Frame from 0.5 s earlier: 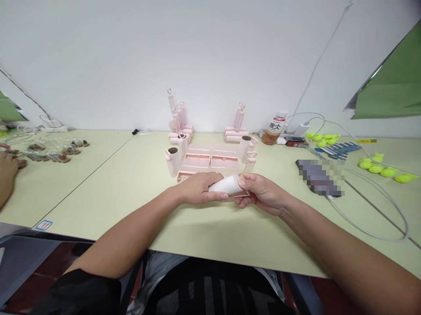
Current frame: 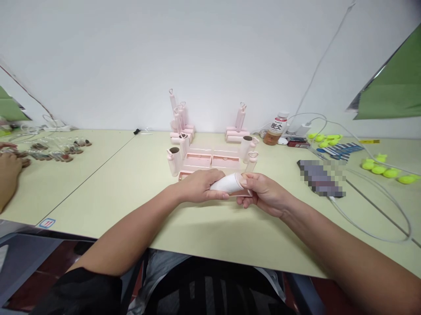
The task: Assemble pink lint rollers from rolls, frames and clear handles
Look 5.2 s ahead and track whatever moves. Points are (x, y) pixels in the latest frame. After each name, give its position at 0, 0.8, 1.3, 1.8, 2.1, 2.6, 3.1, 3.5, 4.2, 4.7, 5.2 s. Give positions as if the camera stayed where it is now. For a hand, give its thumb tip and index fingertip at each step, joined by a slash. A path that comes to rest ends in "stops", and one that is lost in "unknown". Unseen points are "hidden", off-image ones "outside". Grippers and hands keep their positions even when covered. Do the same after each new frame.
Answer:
white lint roll: (228, 184) (226, 184) (228, 187) (224, 184) (225, 186) (215, 176) (215, 176) (216, 178) (214, 176) (210, 174) (208, 175)
pink roller frame: (241, 193) (239, 191) (239, 192) (231, 191) (232, 192) (224, 177) (226, 177) (226, 180) (225, 177) (220, 177) (217, 179)
clear roller handle: (251, 165) (251, 165) (251, 165) (251, 165) (251, 165) (251, 165) (251, 165) (251, 165) (251, 165) (250, 169) (244, 176)
pink handle cap with loop: (254, 155) (254, 155) (254, 155) (254, 155) (254, 155) (254, 155) (253, 154) (255, 158) (257, 170) stops
left hand: (231, 199)/(224, 188) (230, 198)/(221, 185) (231, 199)/(219, 189) (229, 199)/(228, 168) (230, 199)/(231, 171) (223, 181)/(216, 155) (224, 180)/(218, 157) (225, 182)/(221, 160) (224, 178)/(219, 160) (214, 174)/(215, 163) (214, 176)/(218, 165)
right hand: (237, 182)/(240, 187) (235, 177)/(237, 184) (235, 176)/(242, 181) (235, 179)/(231, 175) (235, 180)/(231, 176) (261, 159)/(263, 158) (249, 163)/(251, 153) (251, 160)/(250, 159) (256, 170)/(258, 173) (250, 171)/(248, 163) (237, 187)/(227, 174)

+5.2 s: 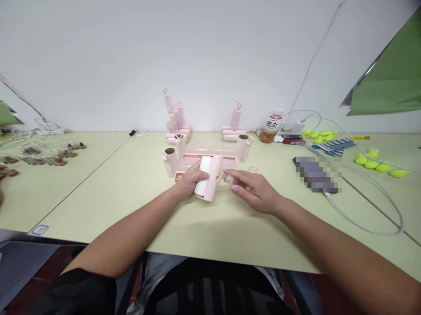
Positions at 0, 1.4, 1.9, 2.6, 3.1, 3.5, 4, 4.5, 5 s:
pink roller frame: (213, 179) (218, 184) (219, 180) (209, 170) (207, 169) (211, 172) (213, 173) (212, 173) (216, 172)
clear roller handle: (229, 179) (226, 187) (227, 186) (229, 173) hidden hidden hidden hidden hidden
pink handle cap with loop: (253, 169) (253, 169) (253, 169) (250, 170) (250, 171) (257, 178) (260, 178) (260, 178) (268, 171)
left hand: (210, 175)/(214, 165) (216, 184)/(215, 168) (224, 186)/(216, 168) (217, 170)/(205, 160) (215, 169)/(204, 159) (218, 172)/(207, 161) (221, 174)/(208, 162) (220, 174)/(209, 162) (216, 167)/(211, 160)
right hand: (233, 186)/(223, 174) (227, 192)/(221, 190) (226, 192)/(221, 189) (247, 164)/(250, 169) (247, 166)/(251, 170) (258, 156)/(240, 168) (265, 152)/(257, 174) (267, 154)/(251, 171) (244, 178)/(233, 169)

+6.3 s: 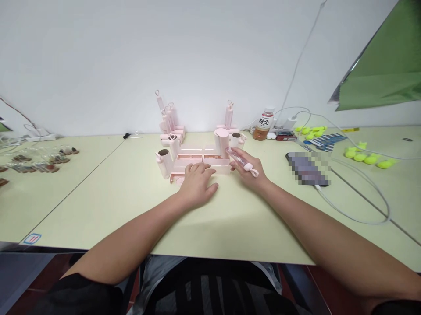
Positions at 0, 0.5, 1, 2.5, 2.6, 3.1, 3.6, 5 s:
white lint roll: (218, 143) (219, 153) (243, 133) (211, 163) (212, 160) (199, 153) (197, 131) (194, 132)
pink roller frame: (224, 144) (227, 153) (254, 135) (222, 164) (221, 161) (203, 146) (197, 126) (194, 128)
clear roller handle: (238, 159) (243, 160) (280, 150) (249, 168) (247, 163) (219, 128) (198, 115) (193, 117)
pink handle cap with loop: (251, 170) (260, 165) (304, 162) (277, 172) (276, 164) (234, 109) (199, 101) (192, 105)
clear roller cover: (222, 170) (222, 180) (222, 173) (210, 164) (210, 161) (197, 155) (197, 133) (194, 133)
left hand: (215, 184)/(215, 173) (215, 186)/(216, 166) (218, 179)/(216, 164) (215, 171)/(216, 162) (211, 166)/(213, 166) (183, 148)/(202, 159) (224, 180)/(224, 171) (226, 188)/(230, 182)
right hand: (230, 162)/(228, 150) (233, 162)/(233, 153) (267, 149)/(268, 139) (240, 170)/(234, 159) (243, 169)/(239, 150) (224, 113)/(231, 120) (196, 107)/(200, 107) (234, 121)/(233, 122)

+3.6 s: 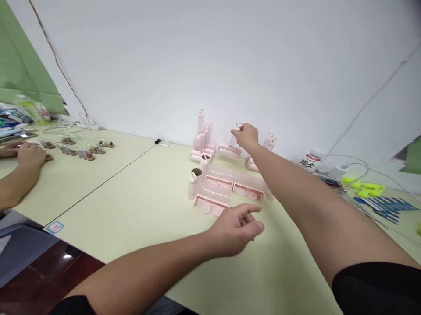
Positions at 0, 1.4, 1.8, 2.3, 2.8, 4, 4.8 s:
white lint roll: (197, 182) (197, 182) (196, 181) (196, 179) (196, 177) (221, 156) (272, 211)
pink round end cap: (218, 211) (218, 211) (218, 211) (218, 211) (218, 211) (218, 211) (228, 204)
left hand: (263, 225)/(260, 210) (264, 234)/(266, 226) (216, 175)/(215, 169) (206, 176)/(194, 163) (199, 175)/(193, 161) (216, 163)/(201, 151) (216, 214)/(213, 220)
right hand: (233, 131)/(237, 132) (278, 157)/(275, 157) (278, 208)/(274, 207) (276, 212)/(271, 210) (273, 214)/(268, 214) (276, 213)/(271, 206) (271, 218)/(276, 208)

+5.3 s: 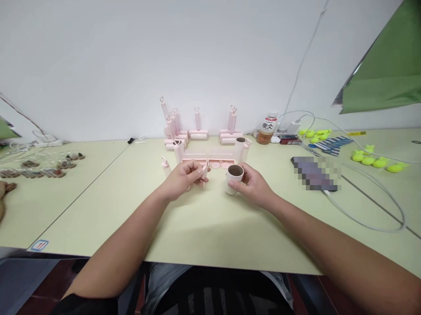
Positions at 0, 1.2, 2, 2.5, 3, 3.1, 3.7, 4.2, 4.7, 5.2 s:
white lint roll: (234, 179) (227, 186) (234, 178) (238, 182) (239, 184) (241, 182) (239, 178) (234, 172) stops
pink round end cap: (203, 171) (218, 181) (229, 172) (234, 171) (236, 168) (239, 166) (244, 162) (253, 170) stops
pink round end cap: hidden hidden hidden hidden (201, 191) (205, 186) (205, 170) (209, 169) (212, 169) (214, 171)
left hand: (205, 170)/(199, 175) (225, 191)/(221, 177) (220, 194)/(225, 172) (185, 188)/(184, 192) (196, 195)/(193, 198) (202, 191)/(199, 193) (203, 164)/(207, 164) (208, 166)/(200, 175) (213, 170)/(204, 177) (216, 172)/(208, 177)
right hand: (228, 182)/(229, 174) (221, 197)/(216, 184) (226, 183)/(225, 176) (230, 179)/(228, 163) (230, 177)/(232, 167) (232, 174)/(236, 166) (235, 169)/(239, 161) (238, 170)/(244, 165) (240, 168)/(244, 165) (238, 169)/(238, 167)

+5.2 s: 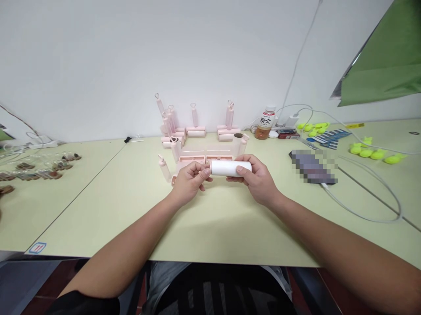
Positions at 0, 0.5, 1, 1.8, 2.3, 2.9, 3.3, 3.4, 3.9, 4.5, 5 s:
white lint roll: (232, 168) (233, 166) (235, 165) (227, 175) (220, 188) (219, 188) (218, 189) (220, 189) (227, 195) (227, 199) (226, 199)
pink round end cap: (251, 168) (252, 166) (254, 164) (238, 170) (230, 173) (225, 173) (224, 172) (225, 173) hidden hidden hidden
pink round end cap: (211, 168) (214, 164) (216, 162) (214, 180) hidden hidden hidden hidden hidden hidden hidden
pink roller frame: hidden hidden hidden (194, 184) (202, 188) (205, 188) (206, 190) (207, 191) (217, 203) (218, 207) (219, 208)
left hand: (214, 169)/(206, 175) (205, 164)/(206, 164) (201, 178)/(205, 172) (207, 175)/(203, 177) (208, 163)/(214, 171) (205, 162)/(214, 171) (211, 162)/(213, 171) (218, 168)/(213, 170) (216, 185)/(222, 178) (205, 191)/(217, 188) (207, 190)/(216, 191)
right hand: (236, 166)/(236, 163) (238, 162)/(238, 160) (239, 161)/(242, 157) (235, 162)/(235, 164) (222, 174)/(223, 174) (217, 176)/(220, 177) (214, 184)/(217, 174) (214, 188)/(218, 172) (219, 197)/(218, 169) (223, 206)/(213, 184) (222, 206)/(214, 188)

